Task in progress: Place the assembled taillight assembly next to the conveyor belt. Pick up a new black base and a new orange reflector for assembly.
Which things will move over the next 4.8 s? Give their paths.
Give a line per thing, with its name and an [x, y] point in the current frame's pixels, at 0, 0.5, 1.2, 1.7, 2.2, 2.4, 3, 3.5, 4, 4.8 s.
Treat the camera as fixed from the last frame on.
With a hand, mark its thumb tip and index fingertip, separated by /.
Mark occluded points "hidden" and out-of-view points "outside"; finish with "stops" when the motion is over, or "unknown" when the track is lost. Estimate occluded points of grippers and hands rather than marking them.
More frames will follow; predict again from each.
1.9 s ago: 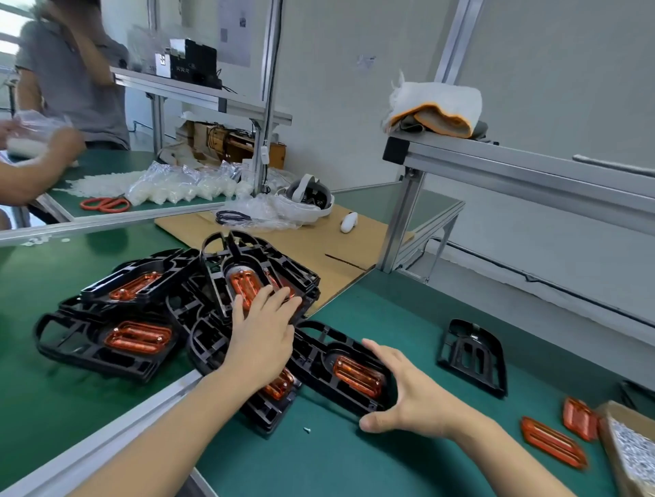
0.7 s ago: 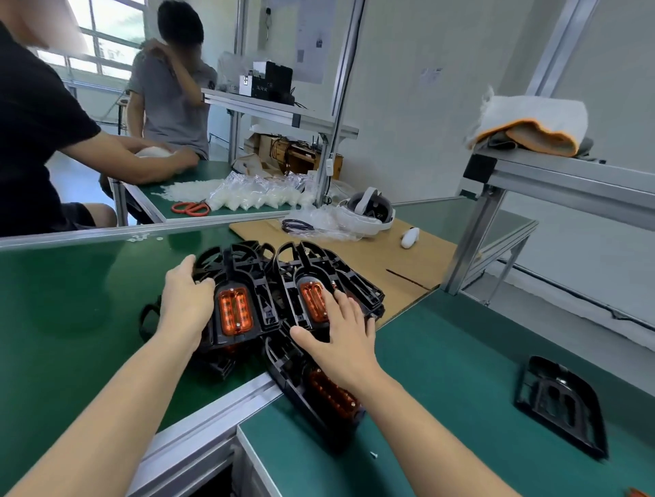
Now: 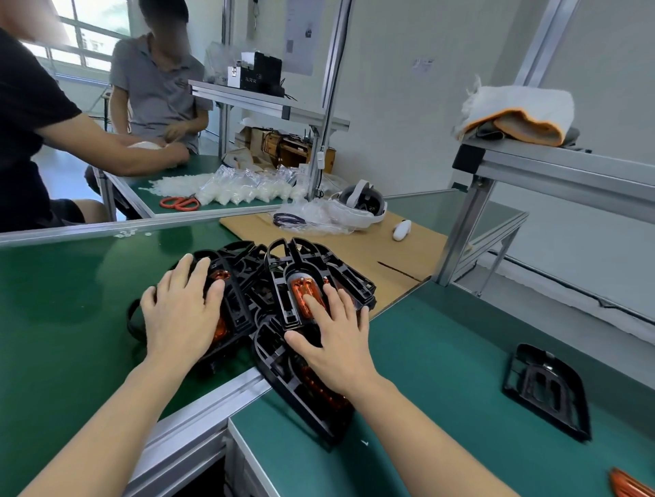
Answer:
assembled black taillight with orange reflector: [302, 384] [307, 388] [305, 382] [301, 381] [315, 381] stops
assembled black taillight with orange reflector: [220, 313] [210, 324] [179, 352] [162, 363] [161, 373] [161, 373] [161, 373] hidden hidden hidden
black plastic base: [548, 390] [548, 390] [548, 390] [548, 390] [548, 390] [548, 390] [548, 390] [548, 390] [583, 381] outside
left hand: [215, 280]/[205, 260] [237, 292]/[221, 260] [245, 324]/[226, 296] [231, 335]/[202, 299] [251, 339]/[220, 295] [307, 325]/[287, 283] [484, 375]/[477, 336] [523, 392]/[523, 373] [581, 366]/[574, 358] outside/[624, 474]
right hand: [287, 328]/[302, 290] [288, 330]/[300, 293] [289, 339]/[301, 299] [296, 352]/[307, 309] [306, 355]/[316, 311] [324, 353]/[337, 312] [487, 393]/[504, 360] [581, 432]/[570, 400] [618, 407]/[608, 390] outside

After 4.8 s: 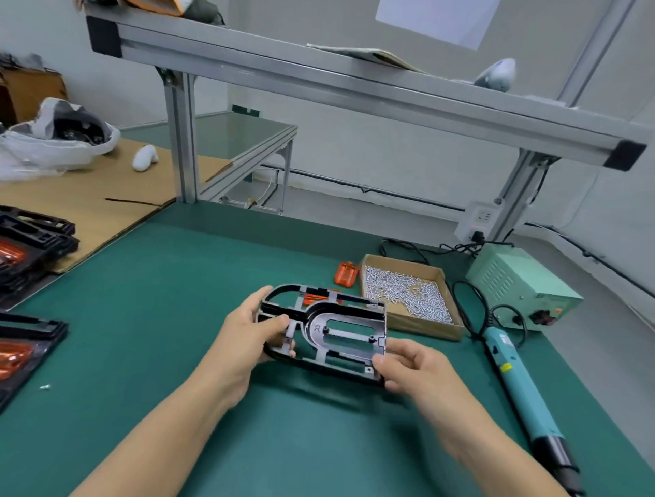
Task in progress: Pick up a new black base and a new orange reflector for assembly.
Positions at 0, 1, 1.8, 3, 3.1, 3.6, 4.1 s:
black plastic base: [323, 333] [323, 375] stops
orange reflector: [314, 299] [314, 299] [343, 276] [361, 356] [364, 354] [369, 334] [358, 360]
left hand: [286, 318]/[281, 286] [317, 344]/[302, 305] [307, 307]/[302, 286] [377, 318]/[389, 307] [383, 314]/[387, 300] [363, 326]/[378, 318] [319, 330]/[341, 325]
right hand: [369, 357]/[364, 350] [343, 295]/[342, 270] [336, 291]/[344, 263] [375, 338]/[376, 332] [377, 333]/[381, 332] [375, 354]/[379, 315] [369, 375]/[370, 347]

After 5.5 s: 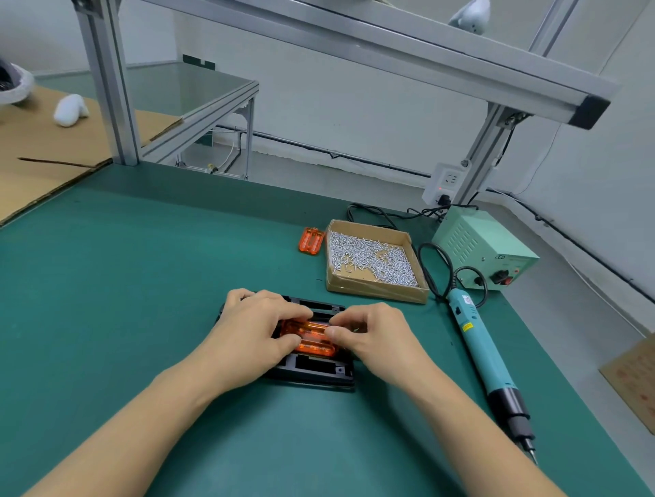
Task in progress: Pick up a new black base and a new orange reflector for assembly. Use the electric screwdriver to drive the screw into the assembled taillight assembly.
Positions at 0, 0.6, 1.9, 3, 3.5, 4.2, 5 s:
orange reflector: [311, 338] [321, 338] [308, 344] [332, 344] stops
teal electric screwdriver: [486, 359] [486, 359] [486, 359] [489, 356] [593, 303] [627, 286] [578, 237]
left hand: [302, 327]/[319, 312] [303, 332]/[316, 317] [280, 311]/[299, 306] [338, 276]/[349, 275] [345, 261]/[350, 266] [392, 272]/[394, 274] [390, 341]/[378, 311]
right hand: [326, 326]/[325, 327] [341, 316]/[340, 327] [312, 356]/[311, 328] [463, 354]/[485, 329] [544, 297]/[546, 273] [581, 261]/[593, 255] [541, 205]/[554, 200]

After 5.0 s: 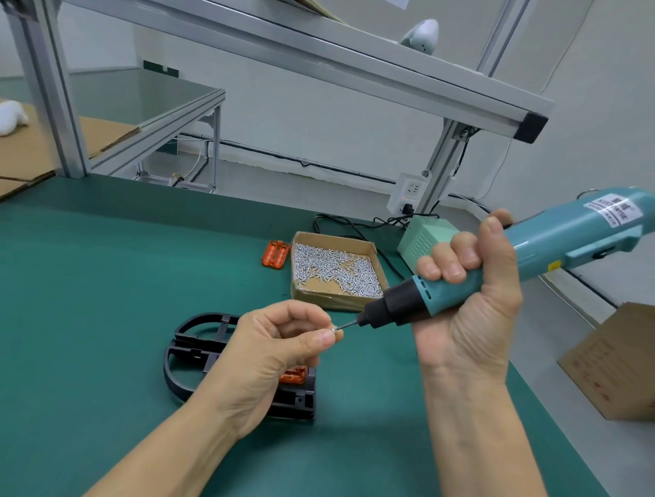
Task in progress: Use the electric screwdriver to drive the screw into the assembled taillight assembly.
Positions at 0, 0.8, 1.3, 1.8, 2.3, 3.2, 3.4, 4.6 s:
teal electric screwdriver: [512, 256] [503, 264] [426, 256] [384, 256] [366, 251] [340, 249] [337, 248] [345, 249]
small silver screw: [334, 329] [332, 337] [310, 358] [298, 363] [296, 366] [293, 367] hidden hidden
left hand: [348, 361]/[335, 330] [341, 351]/[332, 333] [280, 353]/[305, 365] [271, 360]/[312, 365] [273, 359]/[312, 364] [292, 377]/[309, 370] [304, 408]/[310, 370] [313, 399]/[315, 366]
right hand: [483, 222]/[494, 216] [461, 234]/[474, 223] [377, 245]/[391, 231] [338, 253]/[353, 236] [321, 252]/[334, 235] [299, 262]/[309, 236] [292, 271]/[299, 249] [297, 274]/[302, 250]

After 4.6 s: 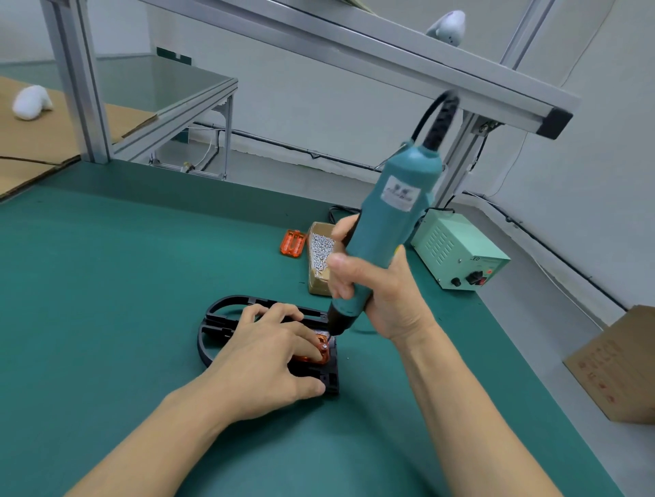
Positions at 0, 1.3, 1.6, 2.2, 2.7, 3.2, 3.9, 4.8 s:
black plastic base: [270, 346] [281, 354] stops
teal electric screwdriver: [385, 234] [509, 271] [510, 272] [497, 274] [471, 260] [470, 258] [470, 262] [455, 280]
small silver screw: hidden hidden hidden hidden [317, 299] [315, 303] [318, 318] [316, 318]
left hand: [333, 381]/[334, 351] [339, 260]/[340, 263] [337, 260]/[337, 264] [322, 298]/[322, 284] [316, 310]/[316, 298] [316, 315]/[316, 302] [314, 325]/[322, 314] [311, 323]/[320, 317]
right hand: [327, 259]/[333, 236] [452, 247]/[472, 246] [451, 248]/[469, 245] [461, 245]/[478, 246] [466, 225]/[475, 226] [451, 221]/[468, 222] [431, 240]/[445, 233] [427, 248]/[441, 252]

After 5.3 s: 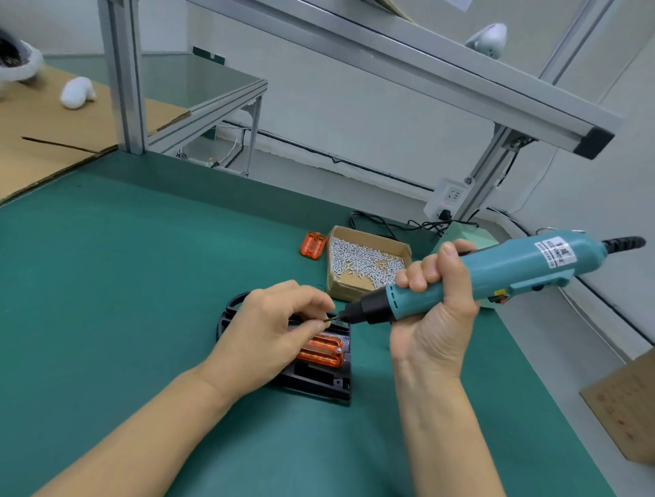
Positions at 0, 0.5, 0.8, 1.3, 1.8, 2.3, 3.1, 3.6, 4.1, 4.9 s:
teal electric screwdriver: [476, 277] [480, 276] [479, 272] [479, 262] [400, 235] [385, 226] [356, 219] [364, 222] [365, 220] [361, 224]
small silver screw: [327, 320] [327, 312] [320, 310] [321, 311] [289, 336] [286, 337] hidden hidden hidden hidden
left hand: [323, 322]/[335, 310] [325, 313]/[336, 293] [319, 309]/[332, 284] [309, 331]/[313, 255] [298, 380]/[302, 285] [297, 379]/[301, 282] [294, 382]/[302, 284] [296, 381]/[300, 285] [296, 382]/[298, 283] [298, 375]/[305, 304]
right hand: [436, 246]/[454, 246] [447, 241]/[464, 247] [438, 238]/[457, 240] [436, 229]/[454, 231] [346, 231]/[361, 223] [329, 227]/[342, 220] [301, 230]/[312, 217] [307, 230]/[325, 232] [304, 244]/[321, 224] [299, 241]/[316, 243]

